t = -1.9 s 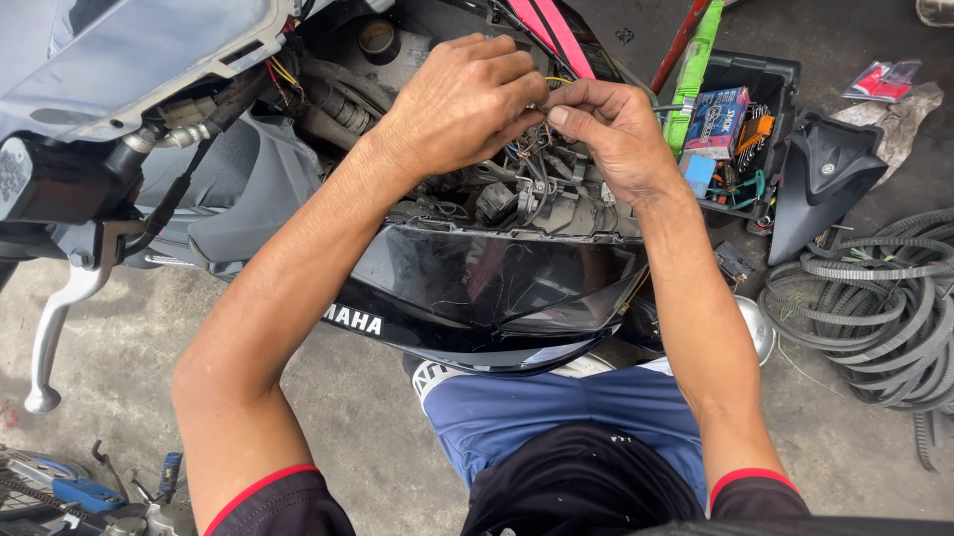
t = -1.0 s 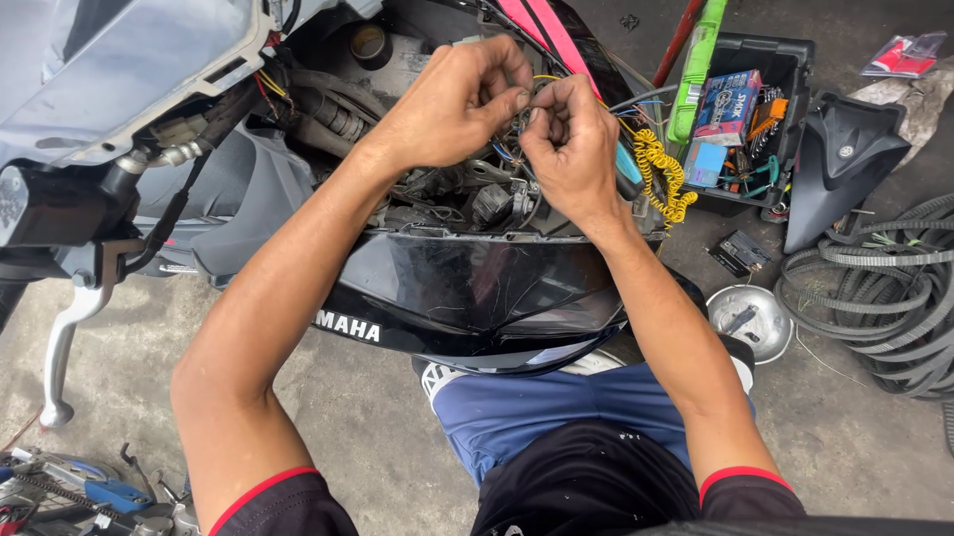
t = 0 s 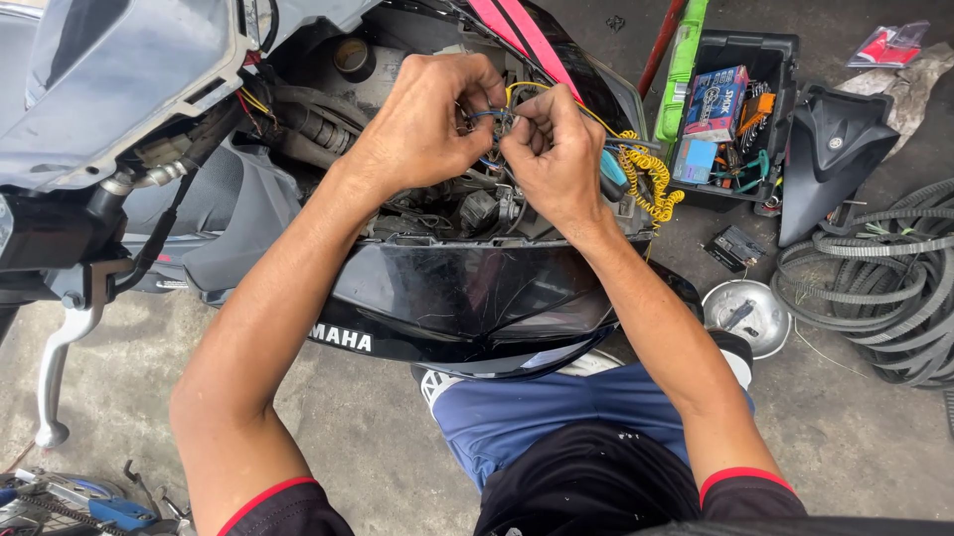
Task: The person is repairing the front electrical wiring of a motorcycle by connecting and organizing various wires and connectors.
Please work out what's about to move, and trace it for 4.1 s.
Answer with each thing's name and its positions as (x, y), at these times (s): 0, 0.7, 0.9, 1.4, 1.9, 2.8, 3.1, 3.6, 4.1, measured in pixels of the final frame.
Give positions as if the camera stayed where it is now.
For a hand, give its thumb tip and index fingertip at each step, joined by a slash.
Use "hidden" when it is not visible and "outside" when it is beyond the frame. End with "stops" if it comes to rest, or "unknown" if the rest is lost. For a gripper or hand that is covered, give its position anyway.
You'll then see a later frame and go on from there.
bundle of thin colored electrical wires: (499, 125) (498, 128) (499, 127) (502, 129) (496, 131) (499, 130) (499, 131) (510, 125) (519, 123)
left hand: (481, 121)/(496, 110) (484, 125)/(494, 119) (495, 124)/(496, 115) (500, 107)/(499, 108) (501, 96)/(491, 94) (495, 104)/(491, 104) (487, 113)/(486, 122) (471, 94)/(466, 92) (504, 135)/(493, 117)
right hand: (521, 125)/(526, 120) (518, 122)/(520, 121) (518, 118)/(519, 120) (521, 114)/(524, 113) (510, 116)/(506, 120) (517, 116)/(518, 123) (520, 115)/(519, 120) (545, 113)/(546, 116) (552, 104)/(549, 102)

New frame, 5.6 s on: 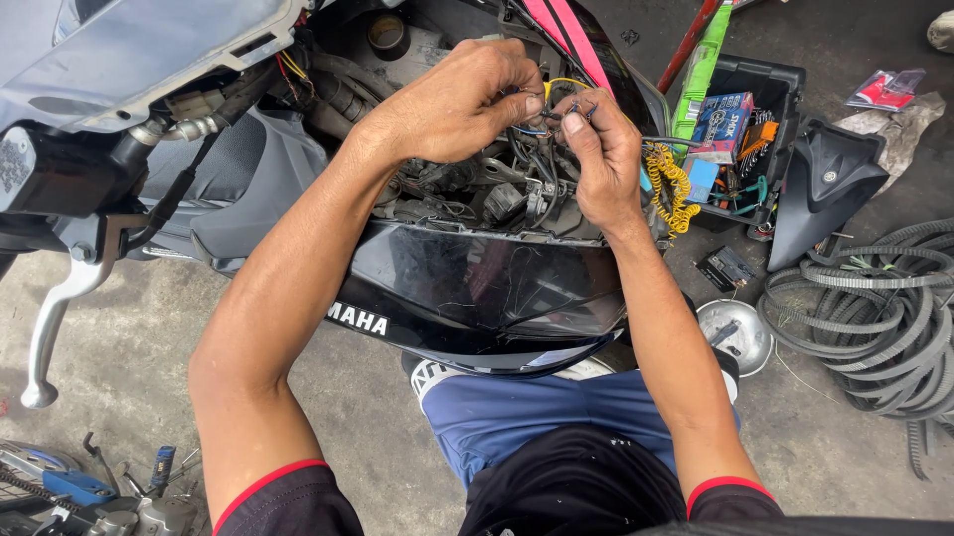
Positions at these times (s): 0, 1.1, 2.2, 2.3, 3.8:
bundle of thin colored electrical wires: (552, 121) (548, 117) (553, 117) (555, 119) (582, 101)
left hand: (538, 105)/(528, 114) (537, 83)/(524, 92) (543, 121)/(531, 116) (551, 124)/(533, 118) (569, 84)/(578, 82)
right hand: (573, 116)/(557, 119) (569, 114)/(558, 118) (557, 116)/(558, 116) (561, 116)/(560, 110) (584, 107)/(593, 97)

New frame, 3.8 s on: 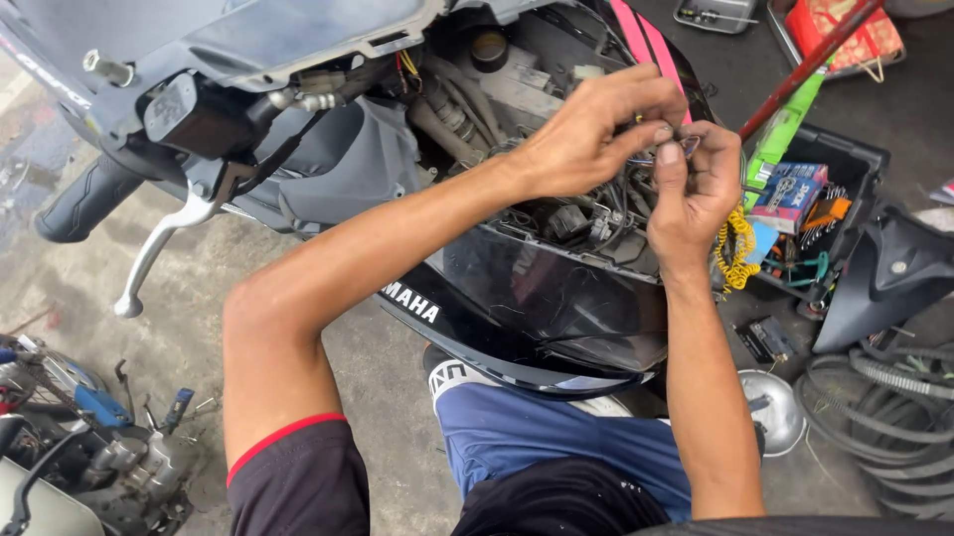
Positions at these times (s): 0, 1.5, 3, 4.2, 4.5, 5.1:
bundle of thin colored electrical wires: (674, 140) (657, 136) (611, 155) (582, 154) (583, 156) (614, 161)
left hand: (667, 122)/(676, 122) (681, 93)/(679, 100) (667, 64)/(690, 16) (604, 38)/outside (587, 24)/outside (568, 353)/(534, 321)
right hand: (672, 146)/(682, 139) (659, 150)/(681, 113) (614, 168)/(618, 129) (603, 174)/(598, 135) (606, 177)/(599, 136) (642, 181)/(638, 144)

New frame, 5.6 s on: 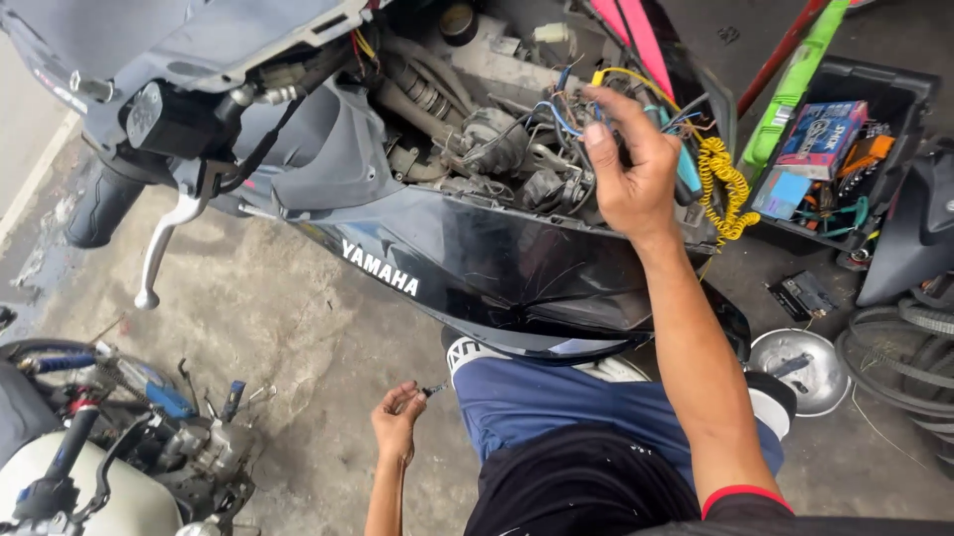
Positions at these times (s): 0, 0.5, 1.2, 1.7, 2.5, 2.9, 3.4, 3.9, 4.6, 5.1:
bundle of thin colored electrical wires: (574, 119) (575, 122) (574, 119) (600, 130) (571, 122) (571, 122) (571, 122) (571, 122) (579, 116) (588, 95)
left hand: (424, 394)/(417, 385) (412, 431)/(402, 409) (424, 426)/(424, 434) (435, 450)/(432, 444) (395, 421)/(389, 407) (371, 348)/(379, 361) (393, 320)/(381, 297) (404, 392)/(378, 322) (408, 368)/(395, 326) (584, 89)/(585, 70)
right hand: (591, 129)/(590, 91) (590, 129)/(581, 107) (591, 108)/(589, 109) (659, 92)/(657, 87) (656, 230)/(657, 180) (632, 184)/(635, 175) (692, 161)/(691, 117) (586, 146)/(619, 66) (588, 115)/(592, 90) (603, 88)/(596, 90)

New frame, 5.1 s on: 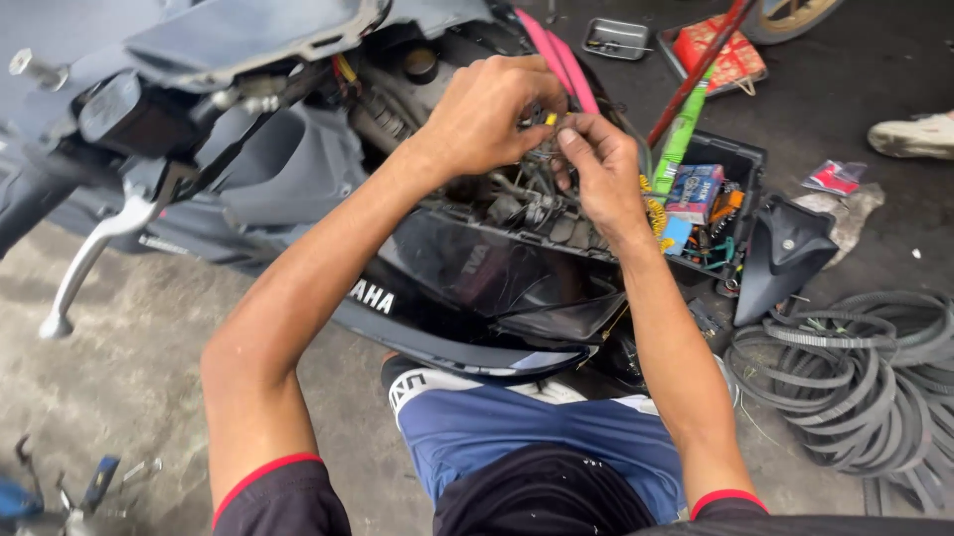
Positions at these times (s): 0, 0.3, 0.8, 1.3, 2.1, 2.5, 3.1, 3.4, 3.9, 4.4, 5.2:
bundle of thin colored electrical wires: (555, 136) (544, 140) (547, 139) (553, 142) (554, 145) (552, 146) (550, 157) stops
left hand: (551, 130)/(553, 115) (543, 128)/(544, 118) (537, 126)/(527, 136) (545, 134)/(540, 145) (535, 142)/(546, 138) (539, 141)/(548, 137) (547, 151)/(546, 144) (548, 149)/(546, 143) (539, 151)/(540, 145) stops
right hand: (562, 132)/(556, 134) (554, 137)/(551, 147) (559, 132)/(569, 127) (564, 134)/(586, 124) (567, 146)/(589, 137) (557, 156)/(561, 146) (553, 162)/(558, 163) (557, 163)/(572, 164) (559, 161)/(563, 157) (562, 159)/(560, 160) (563, 159)/(556, 161)

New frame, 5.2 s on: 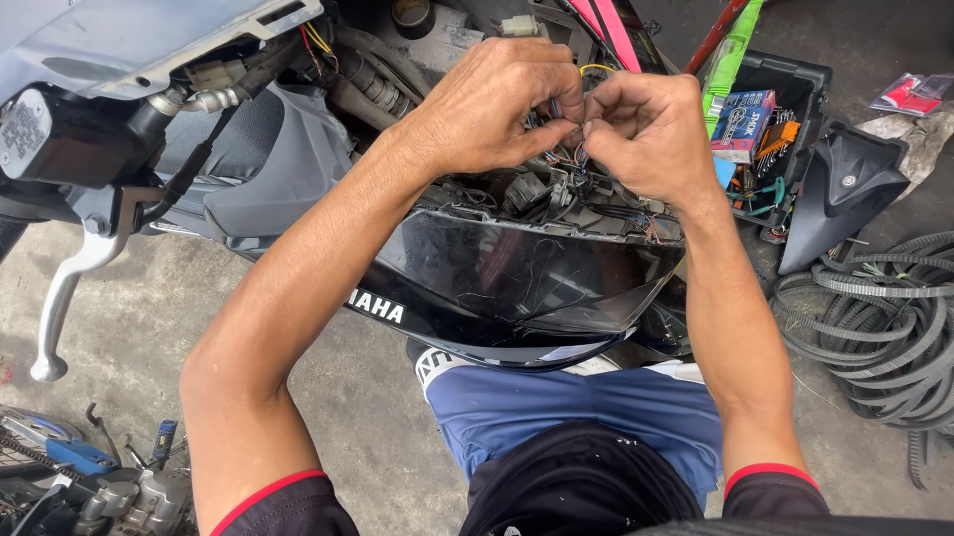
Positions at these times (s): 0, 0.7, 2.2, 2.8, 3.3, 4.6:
left hand: (569, 126)/(565, 123) (564, 112)/(567, 112) (567, 110)/(567, 100) (571, 109)/(566, 104) (571, 113)/(565, 108) (577, 124)/(577, 113)
right hand: (592, 125)/(583, 129) (621, 106)/(653, 74) (589, 106)/(658, 42) (581, 110)/(654, 61) (586, 108)/(651, 78) (624, 121)/(598, 92)

